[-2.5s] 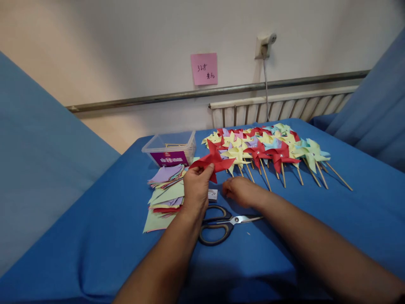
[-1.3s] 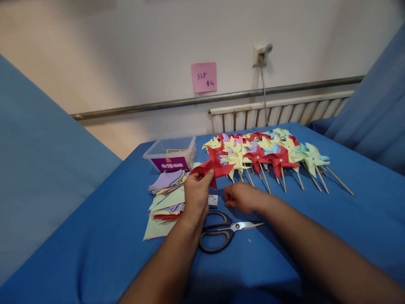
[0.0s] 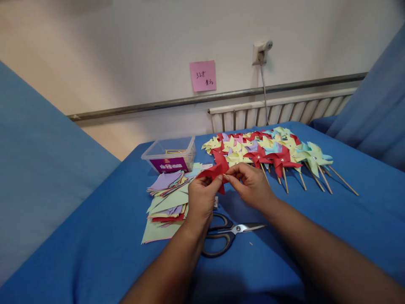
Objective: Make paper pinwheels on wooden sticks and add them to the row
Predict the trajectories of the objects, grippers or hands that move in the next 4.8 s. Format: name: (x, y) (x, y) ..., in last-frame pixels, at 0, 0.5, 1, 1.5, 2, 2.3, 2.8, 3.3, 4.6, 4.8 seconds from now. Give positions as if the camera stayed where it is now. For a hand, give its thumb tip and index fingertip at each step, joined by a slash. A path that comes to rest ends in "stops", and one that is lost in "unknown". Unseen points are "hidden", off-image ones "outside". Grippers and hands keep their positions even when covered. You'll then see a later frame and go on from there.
red paper pinwheel: (218, 171) (218, 170) (219, 170) (220, 169) (222, 170) (224, 169) (226, 172) (228, 171) stops
small metal pin: (224, 176) (224, 176) (223, 176) (223, 176) hidden hidden hidden hidden (230, 169) hidden
left hand: (225, 175)/(222, 173) (225, 175)/(222, 172) (226, 176)/(223, 174) (223, 178)/(221, 173) (224, 179)/(222, 176) (226, 179)/(223, 176) (225, 180)/(223, 177) (224, 178)/(221, 174) (228, 185)/(230, 171) (226, 185)/(230, 173)
right hand: (227, 177)/(228, 177) (227, 177)/(228, 177) (227, 177)/(228, 178) (226, 177)/(228, 179) (225, 176)/(229, 177) (224, 178)/(226, 165) (224, 177)/(226, 174) (224, 177)/(223, 172) (230, 169)/(232, 169) (229, 172)/(229, 170)

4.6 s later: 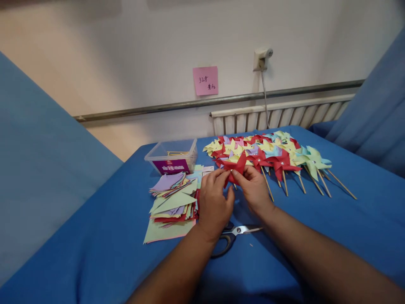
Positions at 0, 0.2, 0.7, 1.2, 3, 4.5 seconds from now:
red paper pinwheel: (234, 170) (232, 172) (226, 174) (217, 172) hidden (218, 173)
left hand: (229, 186)/(231, 173) (228, 187)/(232, 175) (222, 182)/(225, 176) (221, 176)/(218, 174) (242, 190)/(237, 193) (222, 176)/(217, 175)
right hand: (232, 171)/(234, 171) (231, 174)/(230, 172) (234, 169)/(225, 175) (227, 175)/(221, 177) (173, 160)/(176, 158) (223, 184)/(226, 189)

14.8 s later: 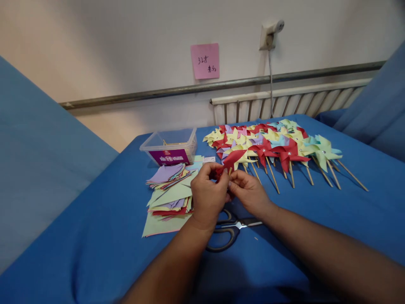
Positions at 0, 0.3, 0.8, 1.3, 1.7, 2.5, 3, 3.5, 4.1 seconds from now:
red paper pinwheel: (228, 162) (229, 162) (229, 162) (229, 163) (230, 163) (218, 164) (216, 164) (219, 162) (220, 167)
wooden stick: (227, 188) (228, 188) (228, 188) (227, 188) (227, 190) (235, 177) (240, 183) (249, 158) (233, 184)
left hand: (225, 171)/(223, 169) (225, 171)/(224, 169) (224, 171)/(223, 169) (226, 172)/(224, 170) (225, 171)/(223, 170) (221, 165)/(213, 164) (219, 165)/(212, 165) (221, 165)/(214, 164) (228, 169)/(220, 166)
right hand: (224, 181)/(228, 185) (224, 182)/(227, 185) (224, 182)/(228, 186) (221, 182)/(227, 186) (223, 181)/(228, 186) (240, 164)/(242, 171) (233, 185)/(227, 184) (248, 162)/(238, 159) (232, 182)/(230, 184)

